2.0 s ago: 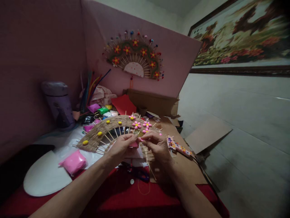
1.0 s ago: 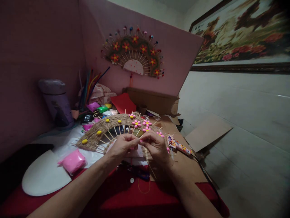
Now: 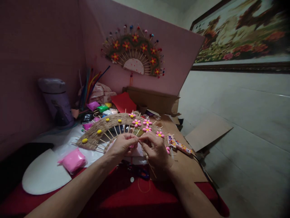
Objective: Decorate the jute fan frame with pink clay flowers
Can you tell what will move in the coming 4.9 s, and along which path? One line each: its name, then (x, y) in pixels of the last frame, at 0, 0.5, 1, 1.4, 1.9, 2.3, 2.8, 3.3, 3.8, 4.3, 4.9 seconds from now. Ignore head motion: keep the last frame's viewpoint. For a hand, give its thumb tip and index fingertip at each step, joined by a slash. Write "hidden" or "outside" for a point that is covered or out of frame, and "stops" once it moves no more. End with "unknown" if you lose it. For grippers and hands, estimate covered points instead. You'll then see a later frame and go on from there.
pink clay lump: (132, 146) (129, 141) (130, 139) (131, 139) (131, 136) (130, 136) (131, 148) hidden hidden hidden hidden
left hand: (141, 141)/(138, 144) (134, 140)/(134, 139) (133, 137)/(133, 136) (134, 133)/(137, 134) (136, 138)/(136, 133) (136, 135)/(139, 132) (141, 136)/(138, 142) (142, 137)/(135, 146) stops
right hand: (141, 142)/(139, 143) (144, 136)/(144, 135) (145, 136)/(144, 135) (146, 136)/(144, 135) (145, 136)/(144, 136) (144, 137)/(144, 137) (142, 140)/(143, 140) stops

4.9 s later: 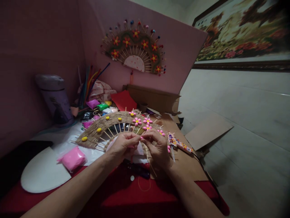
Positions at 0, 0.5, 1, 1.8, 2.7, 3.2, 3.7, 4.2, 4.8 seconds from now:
small pink clay petal: (142, 139) (142, 138) (142, 138) (141, 137) (141, 137) (141, 137) (134, 118) (134, 116) (133, 114)
left hand: (142, 136)/(136, 144) (143, 136)/(137, 143) (142, 136)/(136, 144) (142, 135)/(138, 142) (142, 135)/(137, 142) (141, 134)/(136, 142) (125, 128)/(127, 127) (123, 129)/(124, 127) (123, 130)/(125, 129)
right hand: (141, 139)/(141, 139) (142, 138)/(141, 138) (142, 139)/(141, 138) (142, 139)/(142, 138) (142, 140)/(141, 139) (142, 139)/(141, 139) (136, 117)/(136, 119) (135, 114)/(136, 116) (133, 115)/(134, 116)

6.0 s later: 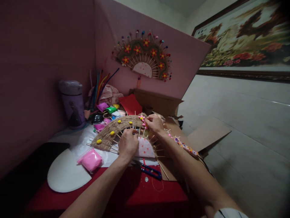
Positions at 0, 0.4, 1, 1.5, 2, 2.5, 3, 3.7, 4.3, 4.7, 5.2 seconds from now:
pink clay lump: hidden hidden hidden hidden (137, 130) (138, 131) (142, 133) (154, 144) (153, 142) (152, 142) (149, 141)
left hand: (136, 134)/(137, 133) (136, 134)/(137, 133) (138, 127)/(138, 127) (143, 127)/(140, 134) (144, 128)/(140, 128) (146, 130)/(142, 129) (148, 132)/(145, 129) (160, 146)/(157, 140) (157, 143)/(156, 141) (157, 142)/(154, 141) (153, 145)/(151, 142)
right hand: (145, 119)/(145, 121) (145, 118)/(144, 121) (189, 119)/(186, 121) (188, 130)/(184, 132) (179, 131)/(177, 134) (178, 131)/(176, 135) (177, 132)/(175, 135) (157, 150)/(157, 145) (158, 144)/(157, 145) (157, 143)/(155, 144) (156, 146)/(155, 147)

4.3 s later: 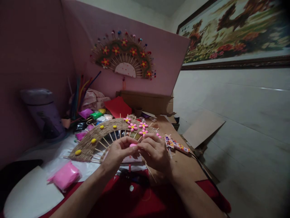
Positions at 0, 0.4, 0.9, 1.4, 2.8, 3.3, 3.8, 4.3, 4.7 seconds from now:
pink clay lump: (133, 146) (133, 146) (130, 146) (130, 154) (129, 159) (129, 152) (125, 154) (122, 144) hidden
left hand: (138, 147)/(138, 145) (138, 146)/(136, 145) (135, 149)/(133, 146) (136, 143)/(137, 142) (138, 145)/(139, 151) (135, 138)/(134, 147) (134, 137)/(133, 145) (134, 129)/(130, 132) (127, 121)/(125, 122)
right hand: (139, 148)/(137, 149) (138, 147)/(137, 148) (137, 151)/(136, 152) (141, 146)/(139, 147) (140, 147)/(137, 148) (165, 137)/(158, 135) (169, 127)/(164, 128) (169, 124)/(165, 128) (169, 124)/(165, 128)

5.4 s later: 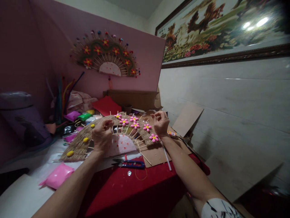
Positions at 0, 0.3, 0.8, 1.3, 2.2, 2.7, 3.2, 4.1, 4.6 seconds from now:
left hand: (112, 122)/(112, 121) (115, 123)/(115, 123) (116, 124)/(117, 124) (116, 126)/(117, 124) (118, 125)/(118, 125) (117, 125)/(117, 123) (118, 126)/(119, 123) (119, 124)/(119, 126) (119, 125)/(119, 126)
right hand: (152, 113)/(155, 116) (154, 112)/(155, 116) (155, 115)/(148, 115) (156, 115)/(147, 114) (154, 117)/(144, 116) (150, 119)/(140, 114) (148, 122)/(139, 112) (154, 116)/(144, 115) (155, 116)/(145, 114)

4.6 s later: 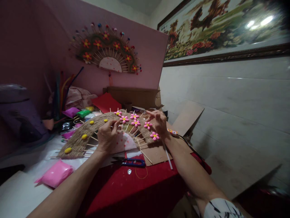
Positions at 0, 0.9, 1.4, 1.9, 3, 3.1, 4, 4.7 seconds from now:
left hand: (119, 122)/(119, 123) (120, 122)/(118, 125) (120, 122)/(119, 125) (119, 121)/(118, 130) (121, 122)/(119, 130) (121, 122)/(119, 130) (122, 123)/(120, 126) (120, 123)/(119, 123)

